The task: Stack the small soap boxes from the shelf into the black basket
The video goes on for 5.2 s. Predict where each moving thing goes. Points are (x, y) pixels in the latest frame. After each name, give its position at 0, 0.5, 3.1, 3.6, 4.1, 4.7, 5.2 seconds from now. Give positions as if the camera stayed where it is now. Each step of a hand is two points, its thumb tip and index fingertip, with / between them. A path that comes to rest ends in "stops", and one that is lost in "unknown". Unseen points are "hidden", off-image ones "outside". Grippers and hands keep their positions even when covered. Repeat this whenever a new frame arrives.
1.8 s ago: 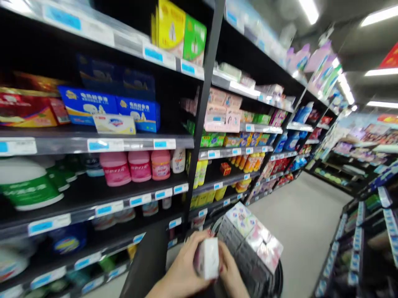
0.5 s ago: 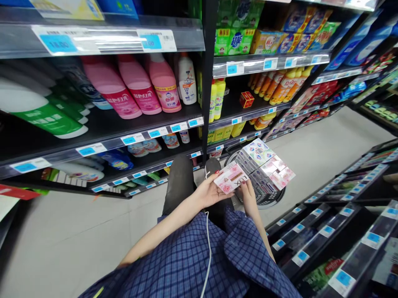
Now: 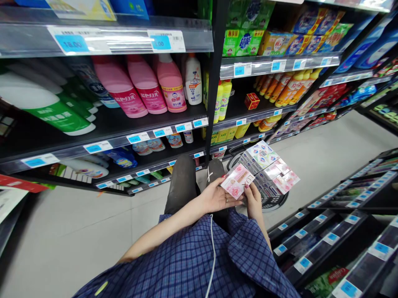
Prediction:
pink Lux soap box: (238, 181) (242, 185) (275, 150) stops
pink Lux soap box: hidden hidden hidden hidden hidden (258, 186) (281, 190)
left hand: (226, 176)/(240, 187) (239, 201)/(237, 186) unknown

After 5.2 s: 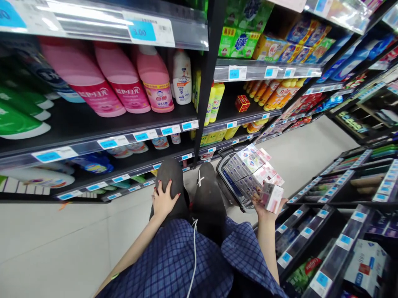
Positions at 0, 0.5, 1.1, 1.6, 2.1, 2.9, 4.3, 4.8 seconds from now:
pink Lux soap box: (271, 197) (259, 186) (261, 171) (261, 172) (262, 163) (256, 159) (256, 164) (256, 164)
right hand: (276, 193)/(263, 183) (262, 182)/(255, 178) (264, 169)/(261, 167) (263, 167)/(257, 165) (257, 159)/(265, 166) (253, 159)/(267, 165) (254, 153)/(260, 150) (255, 151)/(263, 149)

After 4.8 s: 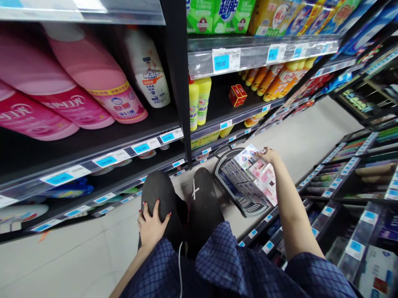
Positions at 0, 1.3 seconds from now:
right hand: (256, 153)/(265, 149) (252, 176)/(264, 167)

